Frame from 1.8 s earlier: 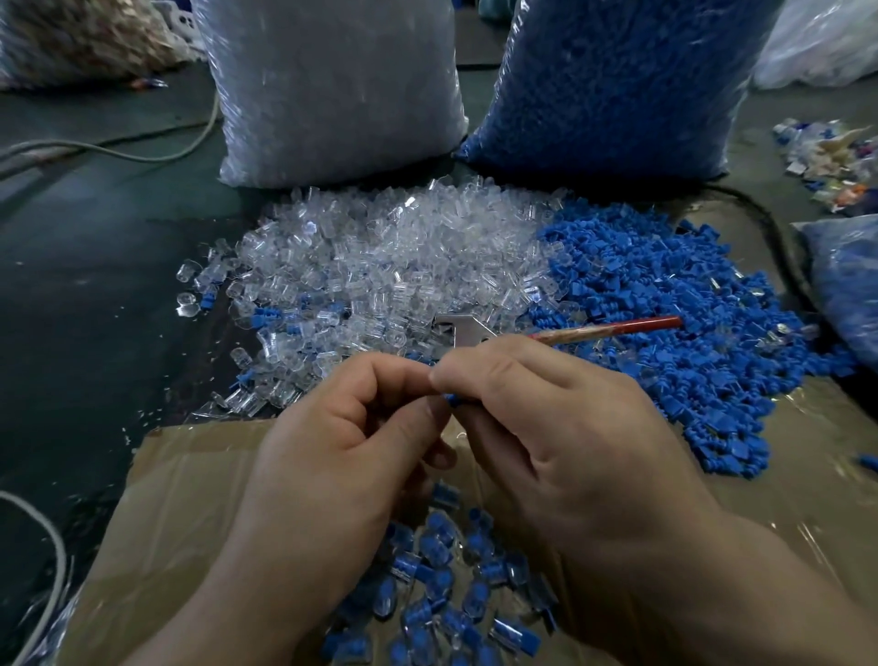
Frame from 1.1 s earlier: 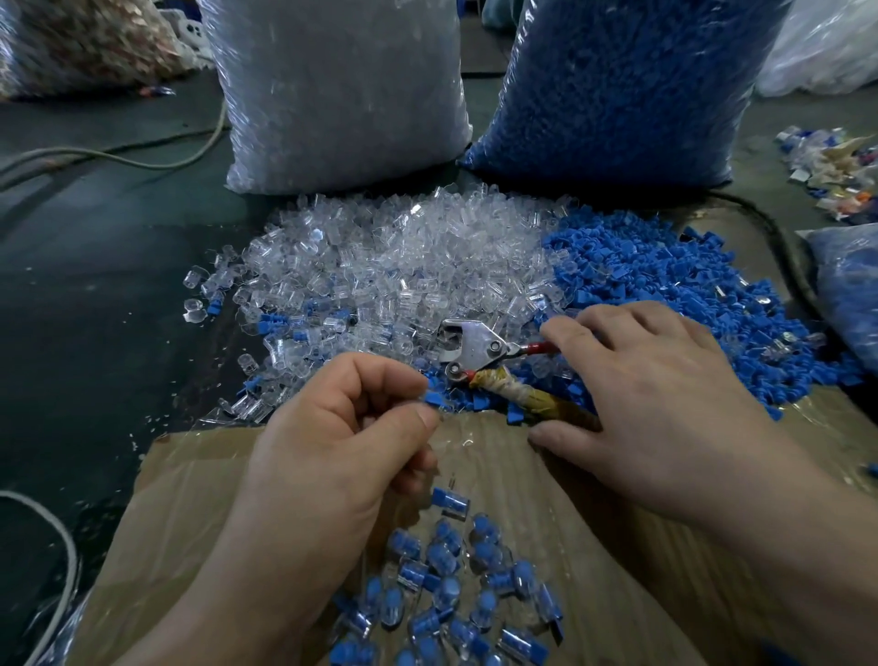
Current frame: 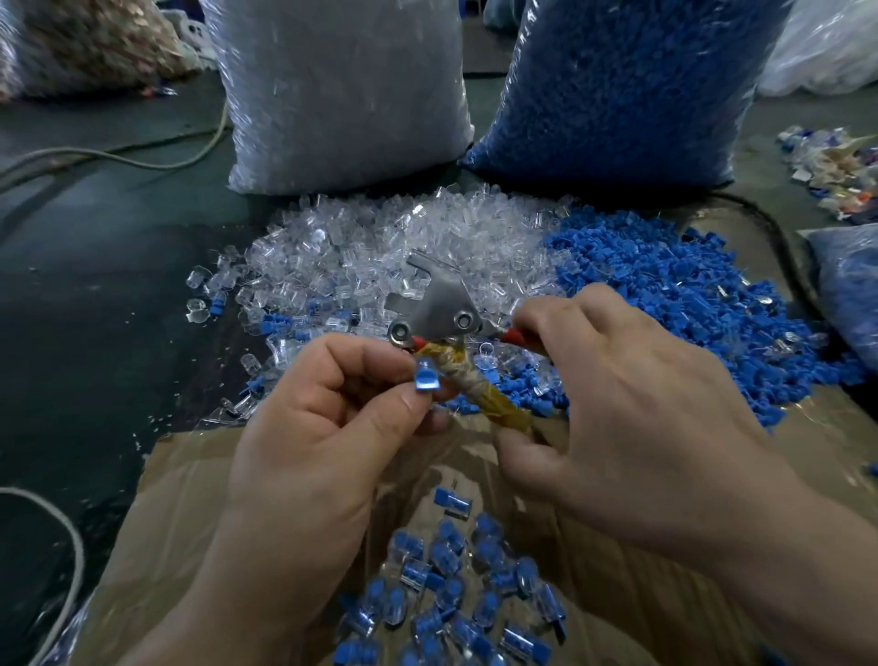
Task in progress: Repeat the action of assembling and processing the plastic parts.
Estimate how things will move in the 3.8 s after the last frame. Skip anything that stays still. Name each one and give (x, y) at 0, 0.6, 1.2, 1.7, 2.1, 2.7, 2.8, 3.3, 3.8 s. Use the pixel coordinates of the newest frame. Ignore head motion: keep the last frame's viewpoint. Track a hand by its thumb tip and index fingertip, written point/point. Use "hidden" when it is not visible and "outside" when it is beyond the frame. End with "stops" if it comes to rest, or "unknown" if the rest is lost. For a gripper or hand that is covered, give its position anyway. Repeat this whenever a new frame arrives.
pliers with red and yellow taped handles: (466, 350) (513, 359) (494, 396) (495, 394) (501, 363) (518, 378) stops
blue and clear plastic part: (427, 375) (407, 367) (411, 379) (414, 386) (437, 408) (468, 413) (463, 415) (454, 421) (458, 426)
left hand: (442, 420)/(413, 377) (399, 396)/(396, 366) (419, 405)/(400, 371) (418, 397)/(406, 378) (424, 420)/(429, 401) (462, 431)/(467, 404) (448, 409)/(452, 394) (444, 395)/(443, 456) (449, 407)/(452, 451)
right hand: (480, 446)/(503, 328) (559, 422)/(529, 352) (523, 450)/(494, 363) (510, 447)/(495, 364) (517, 402)/(532, 336) (475, 423)/(478, 410) (475, 410)/(478, 410) (450, 417)/(474, 445) (461, 425)/(492, 453)

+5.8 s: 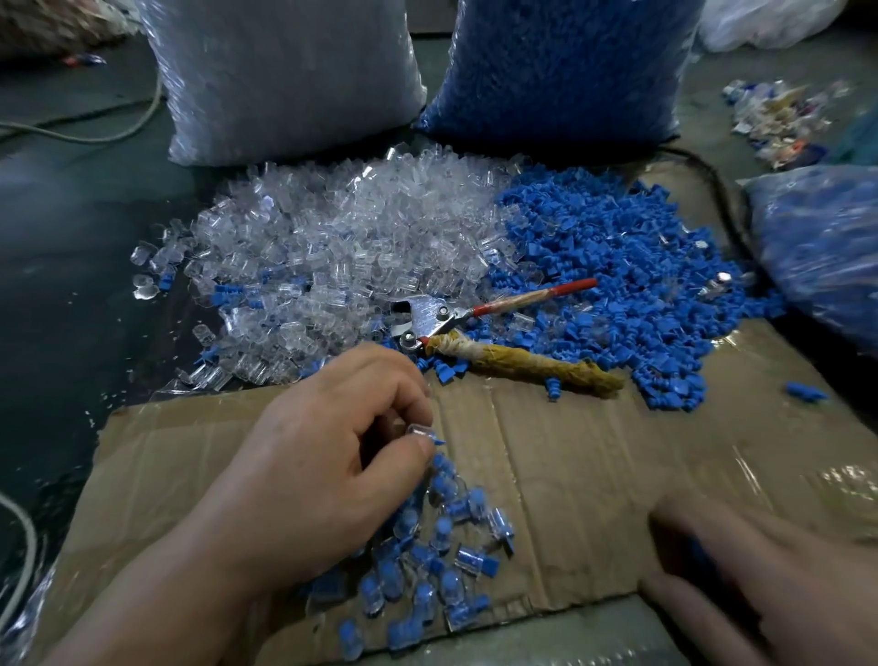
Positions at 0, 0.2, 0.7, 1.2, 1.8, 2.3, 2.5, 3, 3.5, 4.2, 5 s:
blue and clear plastic part: (424, 434) (428, 456) hidden hidden hidden hidden hidden hidden hidden hidden hidden
blue and clear plastic part: hidden hidden hidden hidden hidden hidden (439, 321) (469, 280) (405, 344) (403, 355) (381, 340)
left hand: (433, 443)/(428, 436) (442, 466)/(438, 449) (428, 491)/(425, 476) (359, 383)/(338, 342) (394, 397)/(383, 395) (376, 348)/(364, 345) (379, 340)/(358, 337) (318, 317)/(325, 316) (393, 364)/(393, 337) (414, 378)/(404, 354) (382, 366)/(380, 344)

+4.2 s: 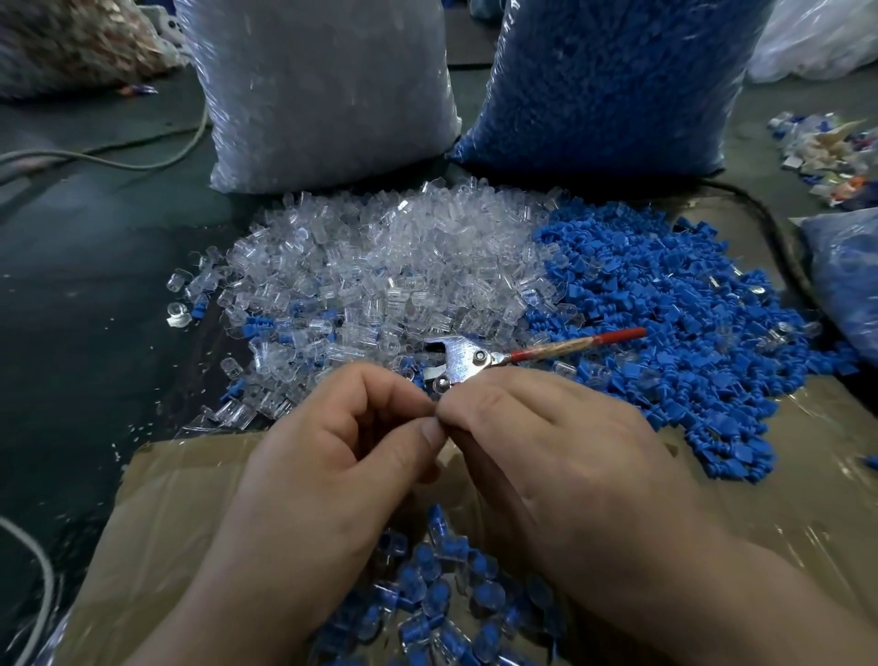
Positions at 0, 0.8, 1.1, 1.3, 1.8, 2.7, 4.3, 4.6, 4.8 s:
pliers with red and yellow taped handles: (491, 358) (491, 358) (493, 376) (503, 337) (467, 380) (474, 397) (505, 358) stops
blue and clear plastic part: (439, 415) (416, 397) (414, 394) (412, 393) (386, 380) (389, 384) (462, 439) (415, 422) hidden
left hand: (452, 446)/(439, 411) (416, 427)/(413, 399) (418, 423)/(412, 398) (414, 426)/(407, 393) (388, 405)/(386, 365) (390, 417)/(392, 371) unknown
right hand: (448, 438)/(436, 413) (507, 428)/(509, 318) (508, 419)/(504, 329) (525, 356)/(520, 326) (506, 432)/(487, 354) (504, 447)/(489, 391) (459, 454)/(501, 494) (457, 442)/(489, 463) (437, 465)/(425, 412)

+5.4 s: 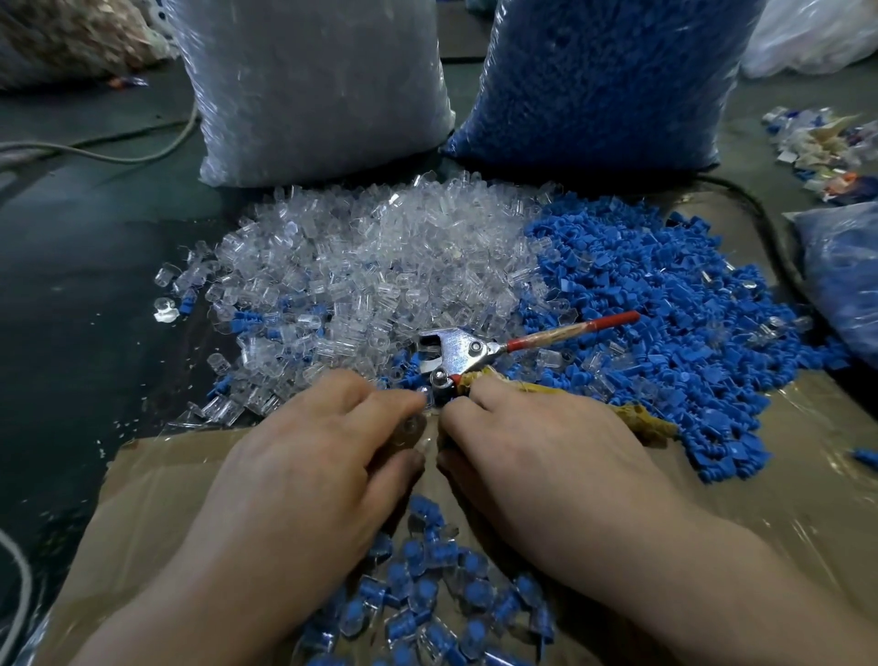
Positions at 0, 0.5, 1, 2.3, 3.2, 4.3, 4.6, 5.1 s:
pliers with red and yellow taped handles: (495, 350) (495, 350) (495, 350) (495, 350) (495, 350) (468, 382) (467, 395) (472, 399)
blue and clear plastic part: hidden hidden (436, 414) (438, 407) (403, 396) (386, 385) stops
left hand: (427, 453)/(432, 397) (395, 418)/(392, 390) (402, 409)/(388, 390) (448, 440)/(435, 404) (415, 430)/(396, 401) (404, 407)/(380, 371) (389, 415)/(384, 375) (380, 418)/(380, 378)
right hand: (464, 441)/(450, 433) (451, 411)/(451, 402) (440, 422)/(417, 408) (440, 413)/(443, 425) (495, 393)/(523, 268) (491, 424)/(492, 371) (486, 441)/(483, 364) (490, 447)/(489, 402)

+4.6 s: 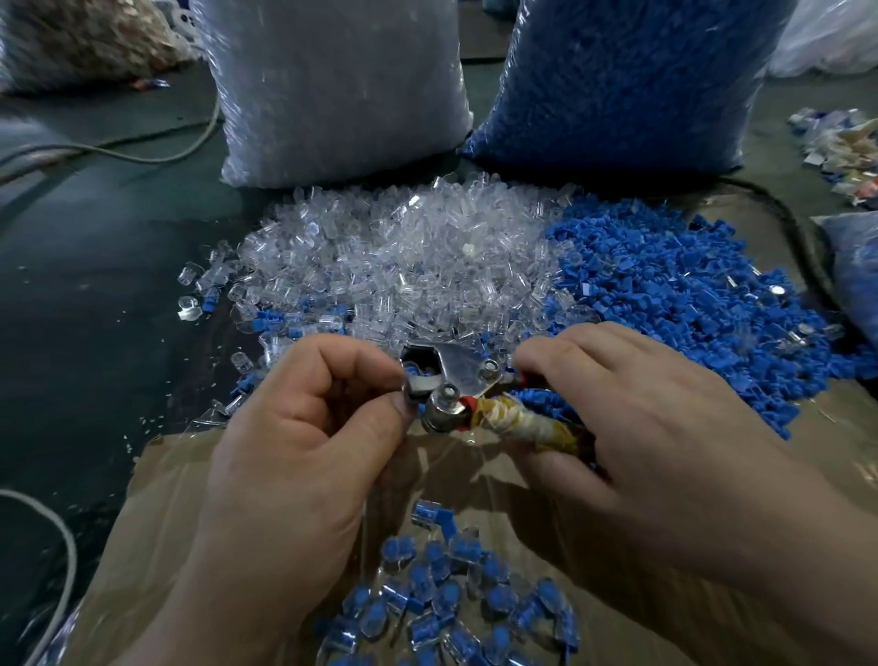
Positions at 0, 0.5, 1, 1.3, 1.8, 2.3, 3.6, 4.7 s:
pliers with red and yellow taped handles: (494, 400) (499, 404) (521, 351) (523, 342) stops
blue and clear plastic part: (409, 384) (409, 386) (434, 414) (453, 418) (457, 436) (471, 436) hidden hidden
left hand: (419, 419)/(412, 379) (410, 422)/(408, 381) (425, 431)/(429, 400) (449, 412)/(447, 400) (472, 411)/(450, 440) (462, 438)/(461, 446) (404, 420)/(381, 373) (429, 452)/(436, 396)
right hand: (513, 447)/(507, 368) (517, 453)/(514, 407) (515, 399)/(542, 326) (471, 416)/(486, 389) (459, 430)/(483, 451) (480, 423)/(511, 482) (506, 421)/(516, 430) (473, 413)/(480, 428)

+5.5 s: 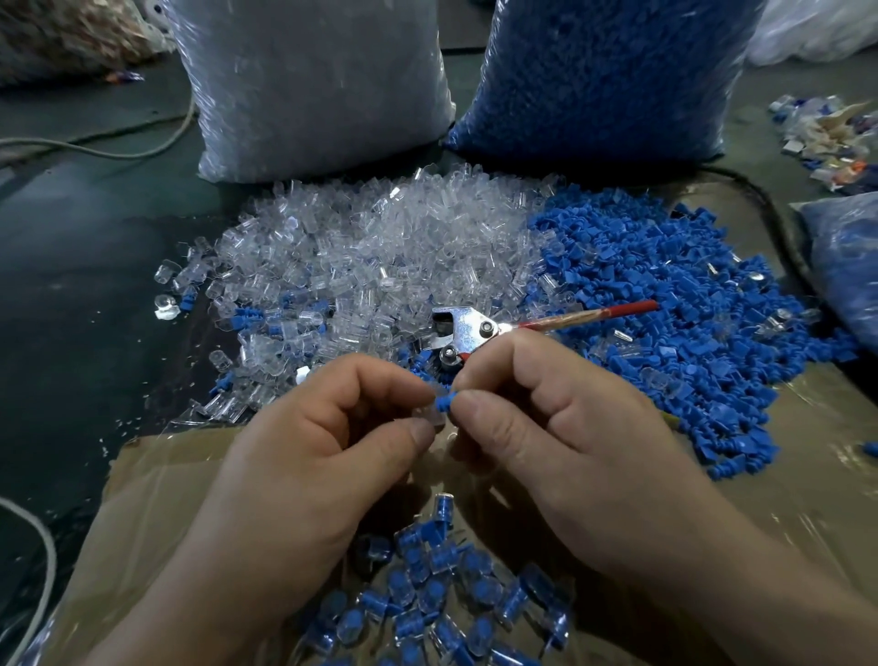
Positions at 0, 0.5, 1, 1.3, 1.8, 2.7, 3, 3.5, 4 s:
pliers with red and yellow taped handles: (502, 327) (502, 327) (502, 327) (502, 327) (502, 327) (504, 344) (569, 237) (481, 373) (476, 385)
blue and clear plastic part: (443, 402) (438, 407) (431, 411) (422, 406) (403, 386) (408, 390) (403, 387) (395, 379) (388, 374)
left hand: (443, 451)/(432, 408) (444, 443)/(430, 385) (442, 445)/(449, 388) (437, 441)/(434, 375) (409, 418)/(391, 389) (405, 417)/(392, 389) (399, 416)/(387, 384) (419, 427)/(388, 383) (387, 405)/(378, 375)
right hand: (453, 406)/(456, 411) (444, 405)/(453, 418) (440, 412)/(434, 415) (434, 425)/(420, 418) (500, 384)/(522, 273) (521, 365)/(527, 314) (565, 294)/(578, 266) (522, 420)/(494, 349) (503, 435)/(481, 362)

